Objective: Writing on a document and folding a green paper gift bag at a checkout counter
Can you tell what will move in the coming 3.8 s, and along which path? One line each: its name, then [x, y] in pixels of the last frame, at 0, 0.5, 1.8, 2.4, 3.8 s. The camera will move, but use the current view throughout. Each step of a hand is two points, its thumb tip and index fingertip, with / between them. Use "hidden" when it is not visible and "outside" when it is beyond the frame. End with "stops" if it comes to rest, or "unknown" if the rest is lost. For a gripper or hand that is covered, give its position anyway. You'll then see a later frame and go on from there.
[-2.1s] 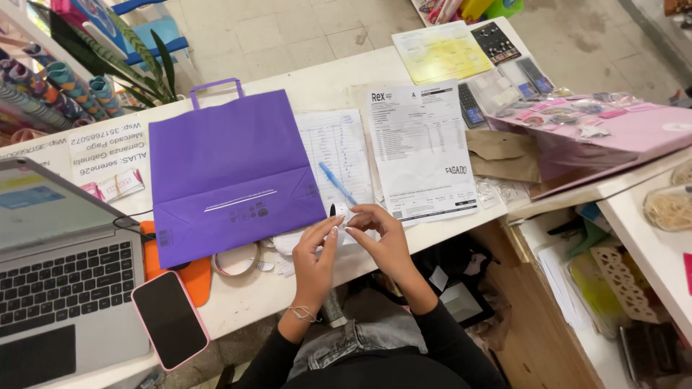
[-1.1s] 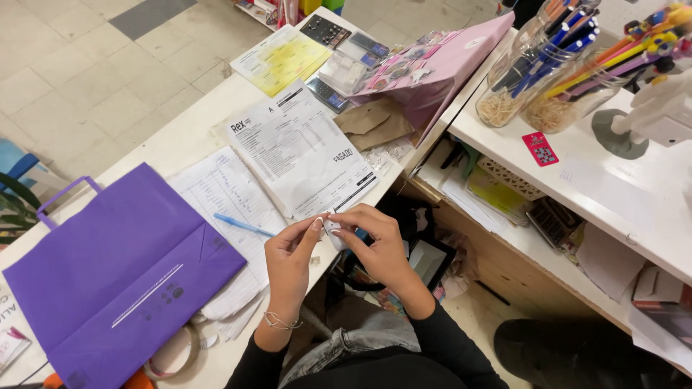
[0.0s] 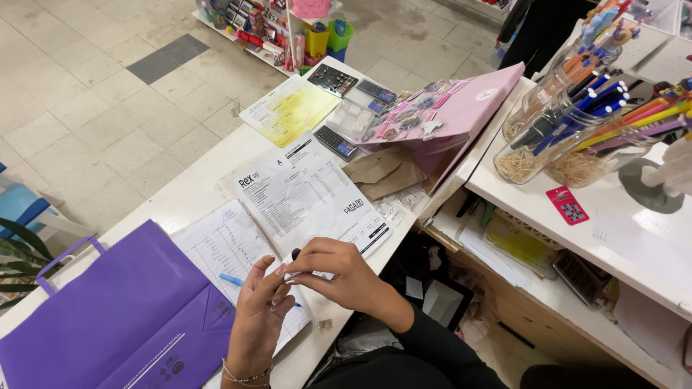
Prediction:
roll of white price labels: [295, 257] [303, 262] [316, 263] [308, 287] [311, 278]
left hand: [284, 270]/[271, 259] [291, 273]/[281, 259] [298, 276]/[284, 266] [293, 272]/[280, 265] [298, 277]/[279, 266]
right hand: [291, 277]/[286, 269] [300, 275]/[293, 275] [312, 268]/[304, 269] [313, 276]/[305, 257] [313, 288]/[303, 271]

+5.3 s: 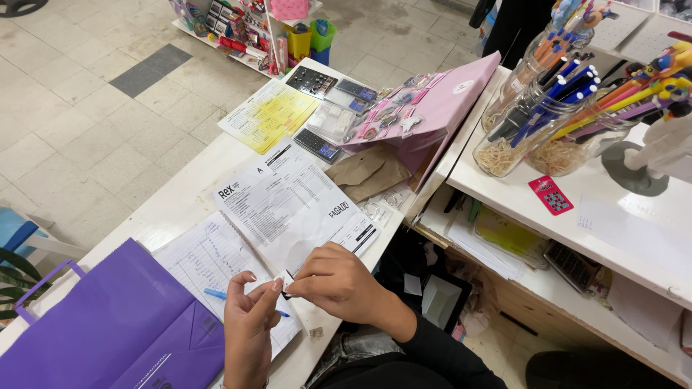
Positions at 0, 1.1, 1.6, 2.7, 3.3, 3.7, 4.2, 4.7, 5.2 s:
purple paper gift bag: [114, 327] [114, 327] [114, 327] outside [88, 382] [91, 381] [107, 369] stops
roll of white price labels: [288, 290] [277, 272] [287, 286] stops
left hand: [277, 284]/[253, 280] [281, 278]/[269, 273] [276, 279]/[270, 273] outside/[143, 384] outside outside outside outside outside
right hand: [292, 287]/[287, 291] [291, 304]/[280, 232] [288, 314]/[263, 252] [175, 376]/[152, 316] [152, 388]/outside outside outside outside outside

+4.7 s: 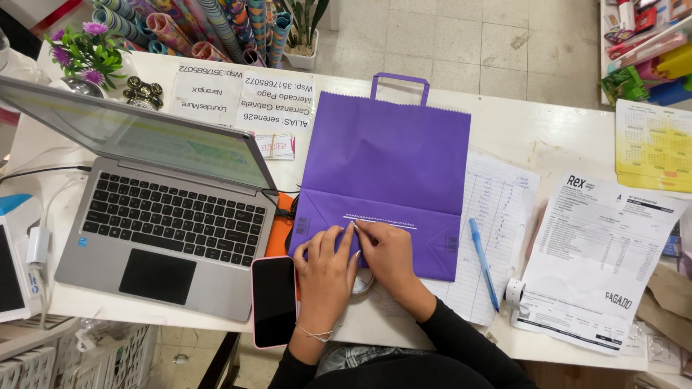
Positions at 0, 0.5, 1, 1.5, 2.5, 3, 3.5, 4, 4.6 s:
purple paper gift bag: [384, 184] [384, 184] [384, 184] [385, 186] [480, 237] [683, 358] outside outside outside
small white price sticker: [354, 224] [357, 225] [357, 225] [358, 225] [451, 294] outside outside outside outside
left hand: [357, 256]/[352, 227] [358, 255]/[353, 227] [356, 252]/[344, 223] [353, 265]/[356, 236] [400, 329]/[444, 304] outside unknown
right hand: [359, 229]/[355, 222] [373, 230]/[361, 212] [375, 240]/[373, 223] [377, 270]/[383, 236] [534, 325]/[526, 294] outside outside outside outside

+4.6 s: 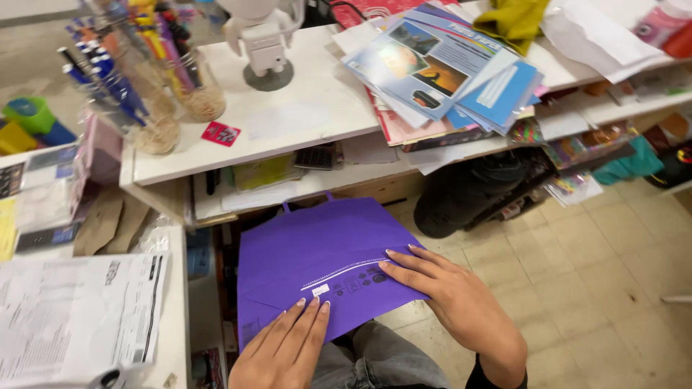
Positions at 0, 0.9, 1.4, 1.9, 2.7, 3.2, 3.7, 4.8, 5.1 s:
purple paper gift bag: [322, 268] [563, 245] outside outside outside outside outside outside outside
small white price sticker: [320, 290] [628, 284] outside outside outside outside outside outside outside
left hand: [313, 329]/[325, 306] [528, 254]/[559, 245] [687, 271]/outside outside outside outside outside outside outside
right hand: [417, 287]/[380, 266] [620, 315]/[598, 273] outside outside outside outside outside outside outside

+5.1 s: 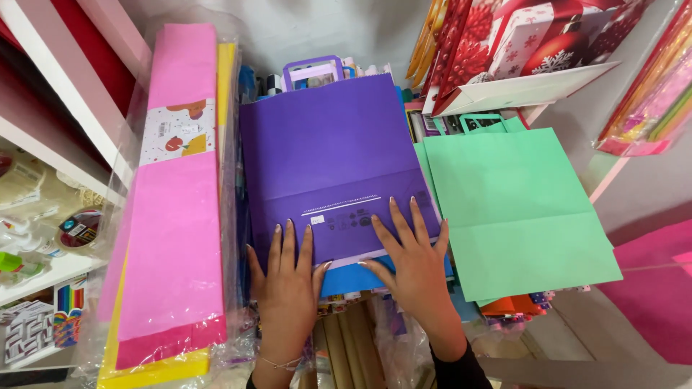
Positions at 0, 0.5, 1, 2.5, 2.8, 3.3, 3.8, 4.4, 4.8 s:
mint green paper gift bag: [519, 212] [519, 212] [499, 203] [515, 261] [503, 245] [513, 245] [530, 249] [589, 276] [548, 299]
mint green paper gift bag: [423, 173] [423, 173] [423, 173] [680, 336] [637, 321] [505, 356] [477, 245] [513, 210] [478, 209]
left hand: [329, 264]/[311, 229] [447, 293]/[461, 265] [496, 294]/[513, 262] outside [512, 384]/[519, 378] [480, 353]/[444, 307] [483, 316]/[451, 270] [458, 225]/[462, 214] [444, 220]/[447, 194]
right hand: [362, 262]/[373, 217] [460, 277]/[469, 246] [507, 301]/[520, 273] [567, 370]/[554, 316] [550, 363]/[543, 312] [538, 338]/[528, 300] [572, 331]/[558, 301] outside/[666, 367] outside

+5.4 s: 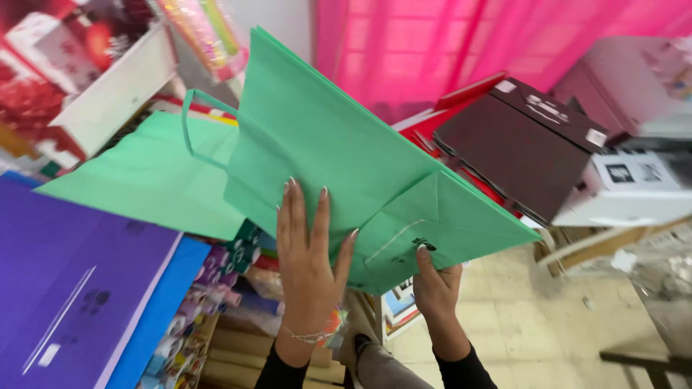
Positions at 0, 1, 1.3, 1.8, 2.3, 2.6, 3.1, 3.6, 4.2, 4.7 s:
mint green paper gift bag: [362, 178] outside outside outside outside outside hidden hidden hidden hidden
left hand: [355, 229]/[325, 190] outside outside outside outside outside unknown
right hand: [426, 247]/[427, 229] outside outside outside outside unknown

